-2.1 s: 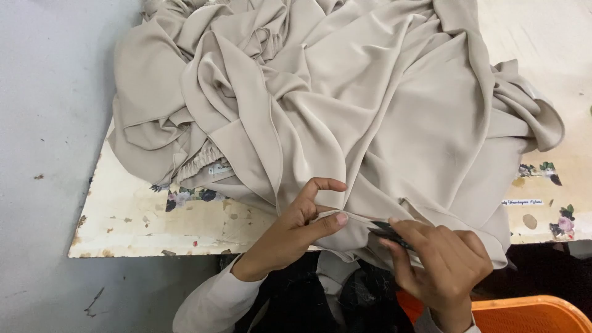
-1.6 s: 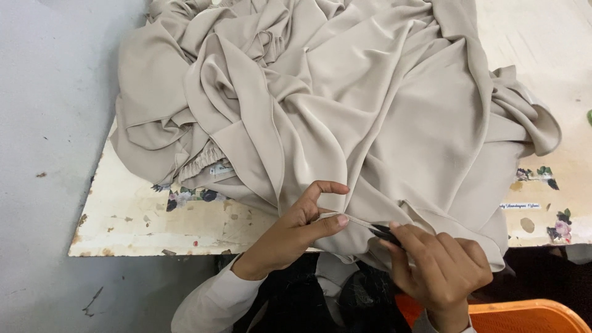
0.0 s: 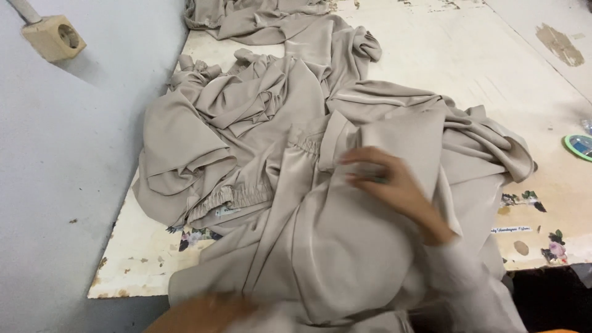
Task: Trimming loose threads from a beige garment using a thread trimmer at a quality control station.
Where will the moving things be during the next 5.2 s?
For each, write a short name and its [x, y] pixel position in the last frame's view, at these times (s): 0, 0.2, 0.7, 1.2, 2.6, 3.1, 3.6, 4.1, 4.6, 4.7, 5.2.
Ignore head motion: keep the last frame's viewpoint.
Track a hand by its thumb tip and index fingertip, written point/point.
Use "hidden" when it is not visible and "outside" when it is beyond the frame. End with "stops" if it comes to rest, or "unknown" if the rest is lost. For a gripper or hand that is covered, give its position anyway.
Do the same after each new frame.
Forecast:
beige trousers with elastic waistband: [342, 236] [341, 224] [340, 232] [359, 261] [334, 254] [334, 251] [333, 250] [333, 250] [349, 278] [349, 277] [355, 286]
teal and black thread trimmer: [372, 174] [322, 172] [402, 145] [403, 221] [357, 268] [348, 273] [337, 277] [353, 287] [436, 268] [427, 280] [433, 262]
left hand: outside/[264, 324] [265, 325]/[298, 278] [340, 194]/[334, 155] [352, 227]/[370, 207] [323, 252]/[323, 222] [328, 253]/[324, 220] [328, 250]/[321, 215] [321, 255]/[339, 227] [286, 211]/[289, 197] [296, 213]/[309, 210] [298, 255]/[314, 236]
right hand: [349, 179]/[342, 162] [318, 184]/[319, 143] [368, 130]/[353, 128] [362, 215]/[361, 194] [350, 265]/[354, 258] [347, 271]/[351, 262] [341, 276]/[341, 271] [370, 284]/[348, 255] [430, 259]/[431, 249] [404, 271]/[424, 247] [459, 253]/[434, 232]

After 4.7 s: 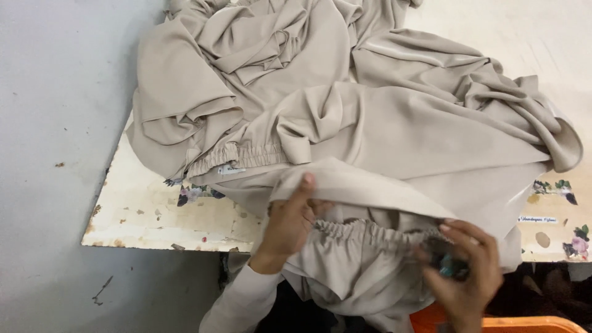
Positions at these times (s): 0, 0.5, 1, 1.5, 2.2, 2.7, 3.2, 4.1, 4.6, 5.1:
beige trousers with elastic waistband: [361, 252] [369, 265] [343, 263] [349, 268] [345, 257] [345, 260] [343, 261] [350, 266] [357, 270] [354, 265]
teal and black thread trimmer: [446, 263] [463, 248] [418, 264] [407, 264] [382, 239] [380, 247] [368, 254] [397, 235] [421, 267] [421, 251]
left hand: [310, 177]/[324, 174] [308, 225]/[327, 204] [316, 228]/[313, 203] [352, 246]/[362, 232] [344, 240]/[352, 226] [343, 237]/[324, 258] [342, 233]/[349, 222] [331, 234]/[311, 211] [347, 233]/[353, 222] [349, 235]/[335, 240]
right hand: [419, 249]/[449, 229] [498, 243]/[470, 215] [397, 281]/[413, 238] [386, 247]/[377, 254] [381, 235]/[385, 230] [373, 247]/[380, 236] [366, 259]/[377, 244] [375, 228]/[374, 220] [383, 255]/[384, 247] [388, 246]/[400, 225]

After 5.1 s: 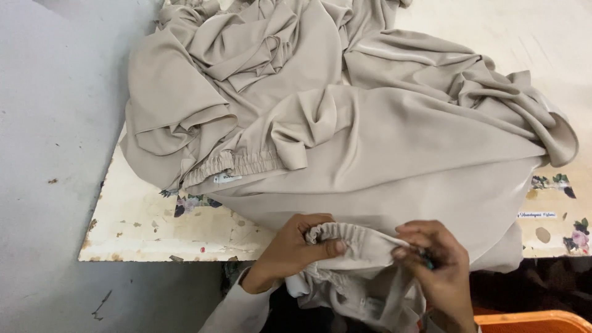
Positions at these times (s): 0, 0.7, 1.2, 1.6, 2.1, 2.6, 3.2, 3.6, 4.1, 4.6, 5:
beige trousers with elastic waistband: [356, 276] [357, 285] [355, 279] [357, 281] [351, 274] [353, 275] [374, 270] [365, 259] [367, 279] [363, 267] [360, 271]
teal and black thread trimmer: [424, 257] [400, 251] [394, 255] [403, 245] [390, 263] [422, 257] [422, 228] [433, 224] [421, 244] [443, 224] [420, 241]
left hand: [350, 246]/[336, 251] [356, 252]/[369, 242] [350, 240]/[374, 234] [363, 251]/[372, 244] [349, 214]/[352, 231] [345, 207]/[341, 220] [358, 244]/[369, 218] [315, 213]/[318, 232] [362, 241]/[369, 238] [343, 255]/[336, 228] [355, 249]/[336, 233]
right hand: [390, 253]/[401, 231] [389, 249]/[393, 238] [379, 256]/[388, 246] [383, 249]/[373, 238] [392, 253]/[374, 233] [403, 259]/[413, 241] [422, 223]/[410, 212] [429, 200]/[427, 205] [403, 258]/[404, 178] [415, 215]/[420, 222] [400, 247]/[410, 230]

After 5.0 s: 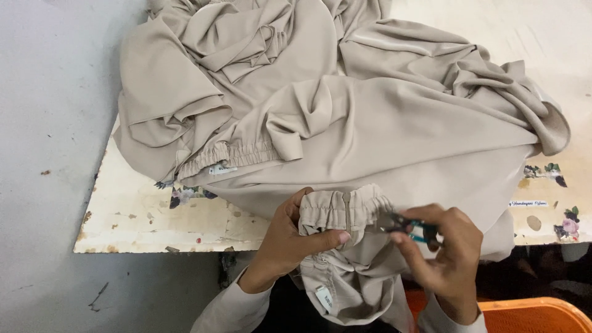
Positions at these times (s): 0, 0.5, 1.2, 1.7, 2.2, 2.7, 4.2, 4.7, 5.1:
beige trousers with elastic waistband: [353, 257] [357, 271] [358, 276] [358, 279] [360, 273] [362, 267] [338, 249] [341, 266] [343, 271]
teal and black thread trimmer: [412, 228] [396, 237] [400, 229] [383, 231] [406, 230] [412, 254] [387, 238] [403, 258] [380, 248]
left hand: [348, 236]/[330, 221] [360, 250]/[347, 231] [364, 258]/[349, 237] [370, 260]/[353, 241] [343, 258]/[357, 240] [363, 258]/[349, 252] [350, 303]/[367, 297] [335, 233]/[300, 265] [342, 241]/[341, 235]
right hand: [393, 234]/[402, 217] [386, 234]/[399, 224] [391, 226]/[399, 221] [381, 230]/[393, 220] [377, 242]/[388, 192] [382, 256]/[385, 250] [379, 211]/[372, 215] [383, 264]/[389, 245] [377, 246]/[374, 240]

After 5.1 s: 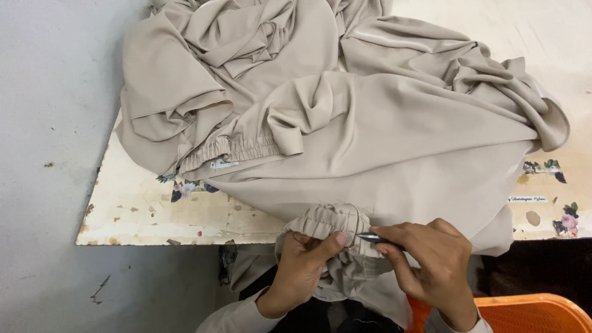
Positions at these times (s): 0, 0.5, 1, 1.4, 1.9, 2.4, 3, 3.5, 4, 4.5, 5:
beige trousers with elastic waistband: [344, 264] [346, 264] [346, 264] [346, 260] [340, 253] [330, 239] [330, 240] [332, 242] [326, 242] stops
teal and black thread trimmer: [381, 240] [385, 236] [376, 229] [389, 229] [383, 217] [356, 180] [361, 178] [361, 201] [385, 202] [359, 200] [355, 199]
left hand: [343, 234]/[343, 228] [348, 237]/[346, 233] [350, 238]/[350, 238] [342, 231]/[338, 232] [329, 213]/[316, 242] [318, 177]/[314, 179] [337, 204]/[327, 178] [337, 206]/[331, 191] [333, 203]/[325, 185] [343, 202]/[336, 193] [334, 208]/[317, 209]
right hand: [378, 238]/[376, 232] [380, 236]/[382, 226] [377, 229]/[376, 219] [380, 233]/[380, 219] [372, 214]/[366, 209] [340, 182]/[354, 165] [353, 182]/[369, 160] [341, 203]/[332, 187] [363, 192]/[356, 200] [343, 197]/[334, 191] [340, 205]/[348, 192]

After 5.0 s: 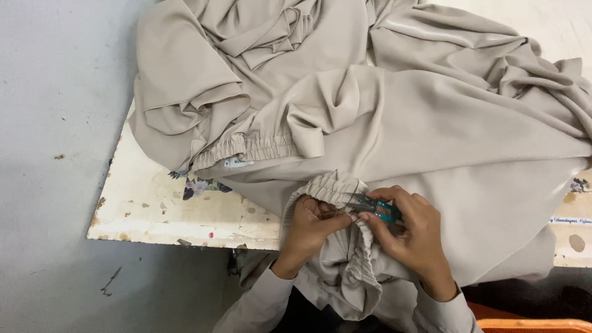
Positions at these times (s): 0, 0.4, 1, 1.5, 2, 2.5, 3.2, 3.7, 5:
teal and black thread trimmer: [377, 208] [380, 229] [349, 210] [363, 228] [392, 229] [376, 212] [364, 211] [366, 210] [381, 216]
left hand: [352, 215]/[335, 216] [358, 212]/[359, 199] [358, 217]/[355, 210] [349, 222]/[324, 216] [340, 197]/[340, 203] [347, 207]/[347, 209] [348, 203]/[335, 220] [347, 204]/[345, 213] [356, 198]/[354, 224]
right hand: [361, 214]/[370, 200] [366, 225]/[355, 225] [358, 208]/[355, 201] [355, 218]/[352, 200] [371, 238]/[377, 212] [383, 218]/[383, 208] [362, 213]/[382, 219] [367, 209]/[384, 213] [367, 212]/[362, 195]

